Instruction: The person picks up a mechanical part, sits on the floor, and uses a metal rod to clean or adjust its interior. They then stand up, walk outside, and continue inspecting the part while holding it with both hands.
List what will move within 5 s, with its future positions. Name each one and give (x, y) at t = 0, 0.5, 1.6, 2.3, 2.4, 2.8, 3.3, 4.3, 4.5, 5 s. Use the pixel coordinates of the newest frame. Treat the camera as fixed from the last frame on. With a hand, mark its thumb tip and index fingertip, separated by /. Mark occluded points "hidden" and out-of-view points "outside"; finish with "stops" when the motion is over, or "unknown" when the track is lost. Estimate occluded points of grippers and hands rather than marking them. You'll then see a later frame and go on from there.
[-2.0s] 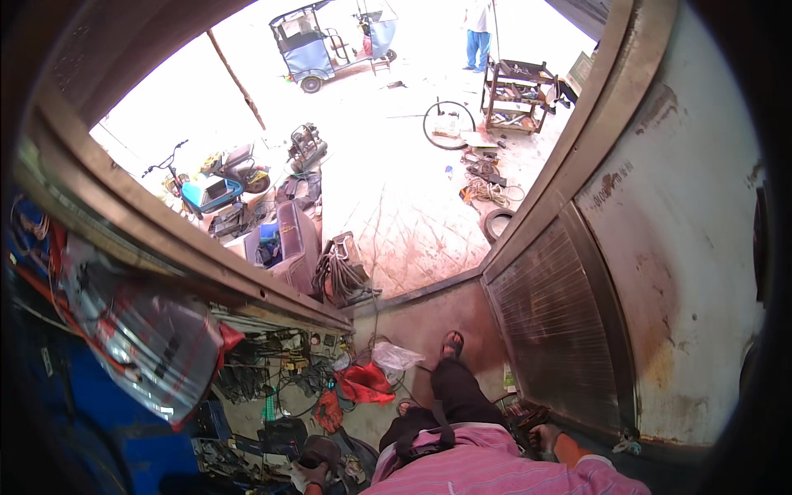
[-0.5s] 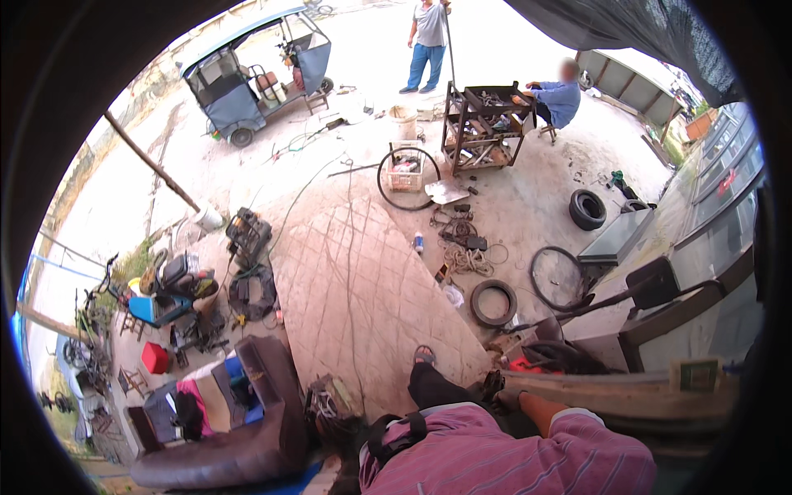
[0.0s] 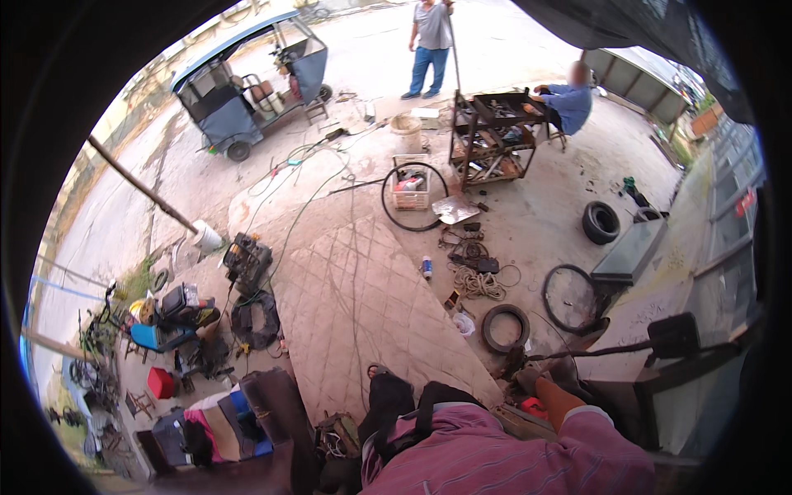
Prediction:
round metal drum brake assembly: (512, 365) (477, 360) (386, 220) (382, 187) (383, 190) (365, 193) (385, 198) (371, 218) (374, 228) (363, 244)
black cylindrical can: hidden (308, 424) (296, 358) (267, 317) (263, 304) (263, 268) (281, 230) (303, 223) (312, 212) (324, 205)
left hand: (339, 475)/(317, 478) (314, 433)/(291, 436) (303, 357)/(291, 370) (276, 314)/(263, 327) (270, 302)/(257, 314) (267, 271)/(251, 276) (283, 235)/(273, 232) (302, 224)/(296, 221) (311, 214)/(305, 211) (325, 203)/(318, 195)
right hand: (510, 380)/(514, 381) (477, 368)/(477, 369) (380, 227)/(380, 230) (375, 197)/(375, 201) (381, 194)/(381, 198) (367, 197)/(368, 202) (385, 200)/(385, 203) (367, 218)/(367, 220) (368, 228)/(368, 231) (355, 242)/(355, 245)

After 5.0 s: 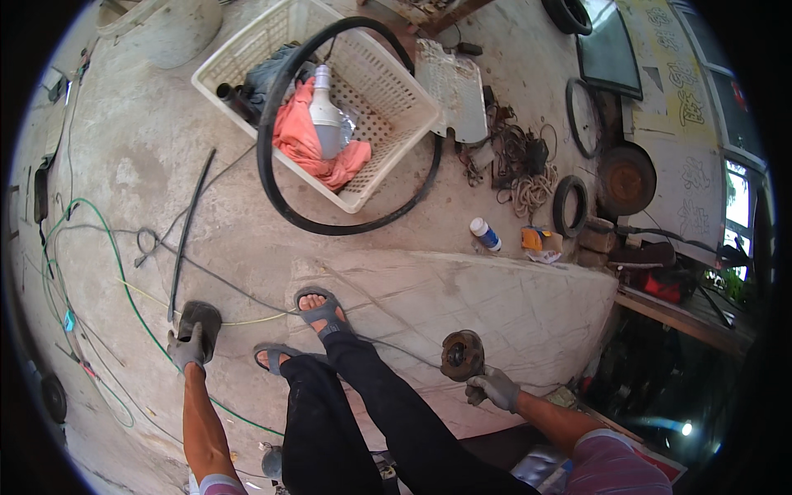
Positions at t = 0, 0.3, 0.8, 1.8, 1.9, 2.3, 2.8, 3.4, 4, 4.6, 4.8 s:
round metal drum brake assembly: (462, 355) (459, 371) (441, 371) (359, 433) (364, 448) outside hidden hidden hidden hidden hidden
black cylindrical can: (198, 329) (195, 331) (229, 254) (246, 234) stops
left hand: (197, 328)/(166, 330) (192, 326)/(172, 331) (228, 278)/(211, 250) (346, 384)/(359, 392) (340, 401)/(355, 410) outside unknown
right hand: (471, 381)/(468, 381) (466, 392)/(462, 396) (448, 397)/(442, 399) (393, 431)/(366, 434) (412, 426)/(368, 435) outside unknown

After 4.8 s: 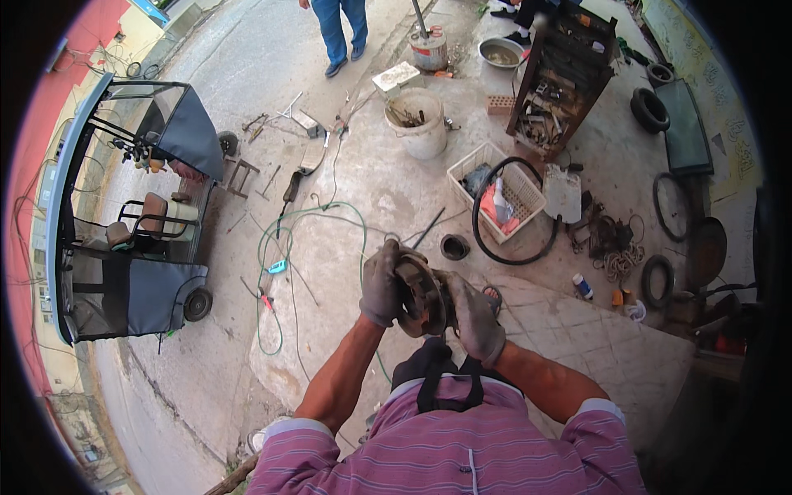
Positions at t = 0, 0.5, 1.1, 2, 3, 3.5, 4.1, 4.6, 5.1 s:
round metal drum brake assembly: (418, 295) (428, 300) (425, 301) (574, 345) (656, 418) (678, 451) hidden hidden hidden
left hand: (387, 239)/(419, 259) (387, 244)/(421, 262) (410, 245)/(440, 246) (561, 372)/(588, 324) (655, 419)/(672, 406) (687, 440)/(688, 450) unknown
right hand: (457, 278)/(428, 277) (463, 283)/(437, 281) (438, 306)/(424, 282) (583, 352)/(578, 333) (650, 420)/(653, 408) (673, 454)/(675, 440) unknown

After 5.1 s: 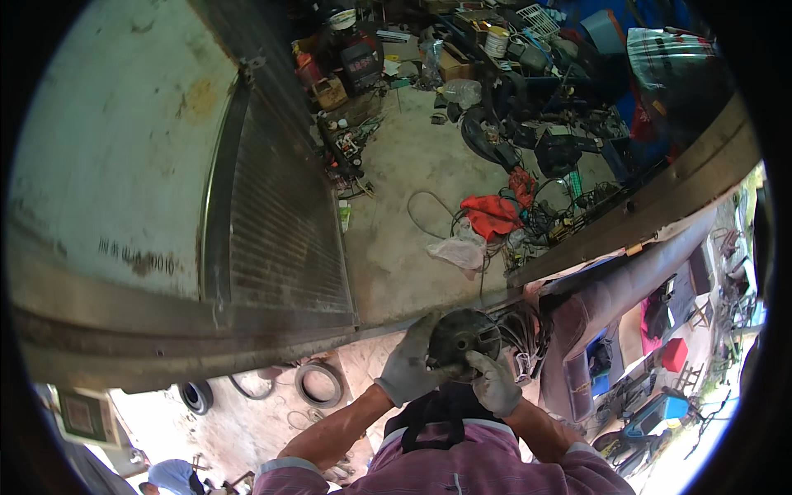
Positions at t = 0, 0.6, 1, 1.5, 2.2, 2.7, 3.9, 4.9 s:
round metal drum brake assembly: (464, 345) (455, 212) (433, 120) (387, 35) (368, 12) outside (356, 1) (316, 5)
left hand: (458, 372)/(437, 312) (432, 223)/(418, 194) (405, 125)/(412, 108) (361, 13)/(383, 32) (350, 1)/(364, 18) outside (343, 1)/(348, 6) (308, 63)/(305, 68)
right hand: (470, 353)/(465, 330) (492, 195)/(455, 206) (461, 99)/(425, 107) (411, 29)/(383, 43) (383, 9)/(365, 18) outside (362, 2)/(352, 5) (314, 13)/(310, 8)

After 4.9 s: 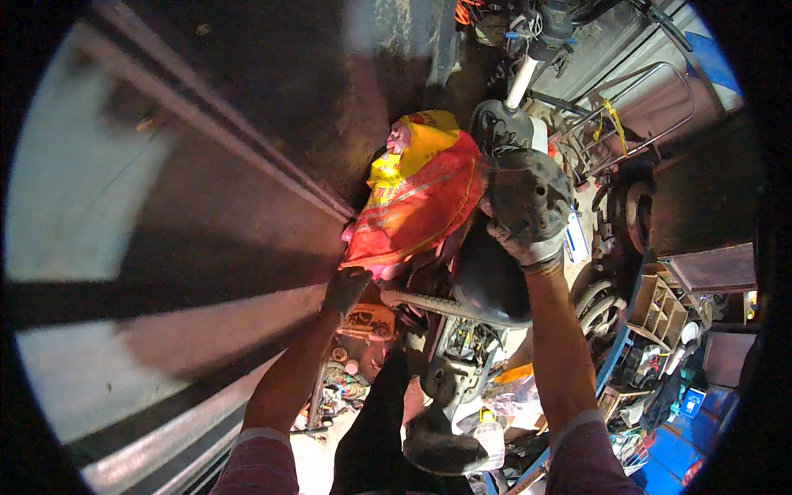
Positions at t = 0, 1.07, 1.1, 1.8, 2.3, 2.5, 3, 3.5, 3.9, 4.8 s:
round metal drum brake assembly: (528, 198) (486, 219) (485, 219) (486, 247) (505, 228) (515, 225) (522, 221) (507, 198) (565, 265) (456, 469)
red and yellow woven sack: (418, 192) (436, 143) (437, 136) (575, 118) (512, 334) stops
left hand: (365, 279)/(358, 270) (370, 134)/(360, 119) (371, 124)/(359, 107) (602, 160)/(598, 135) (366, 215)/(376, 217) (352, 256)/(359, 260) (370, 252)/(376, 256) (349, 391)/(352, 391) (350, 475)/(354, 474) (323, 455)/(324, 451)
right hand: (490, 224)/(505, 181) (509, 195)/(479, 191) (511, 194)/(481, 190) (503, 211)/(488, 196) (517, 218)/(498, 204) (528, 215)/(506, 200) (538, 209)/(512, 193) (525, 182)/(489, 173) (553, 243)/(529, 221) (438, 469)/(442, 463)

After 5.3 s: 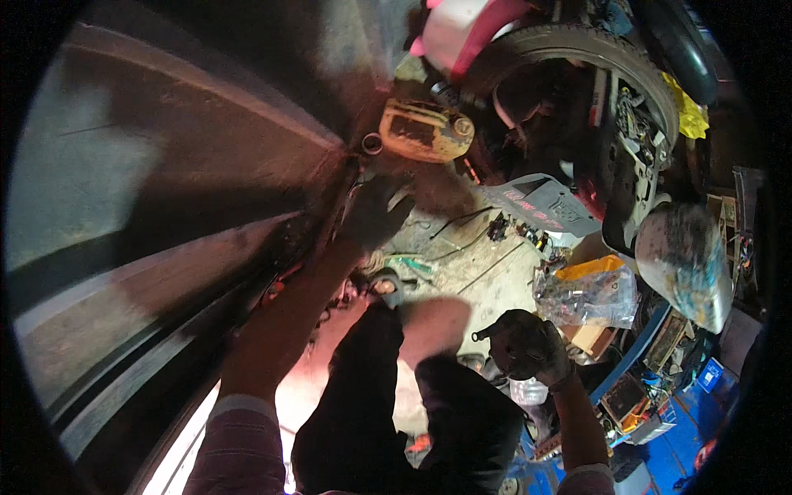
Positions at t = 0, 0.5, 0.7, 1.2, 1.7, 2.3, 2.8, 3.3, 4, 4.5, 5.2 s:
round metal drum brake assembly: (520, 344) (507, 289) (508, 288) (506, 297) (497, 298) (500, 296) (508, 294) stops
dirty yellow oil jug: (424, 131) (437, 144) (448, 173) (444, 222) (458, 236) (457, 238) (455, 237) (458, 237) (467, 243) (461, 242) (449, 229)
left hand: (407, 199)/(404, 179) (427, 136)/(427, 120) (436, 163)/(446, 145) (427, 212)/(451, 203) (443, 241)/(467, 226) (448, 240)/(469, 225) (440, 242)/(467, 226) (442, 237)/(464, 222) (453, 244)/(475, 231) (447, 237)/(463, 227) (477, 267)/(486, 260)
right hand: (546, 321)/(518, 318) (525, 274)/(504, 270) (524, 275)/(504, 272) (521, 284)/(503, 281) (511, 282)/(491, 284) (520, 282)/(499, 280) (529, 281)/(507, 278) (540, 281)/(518, 274) (527, 280)/(509, 279) stops

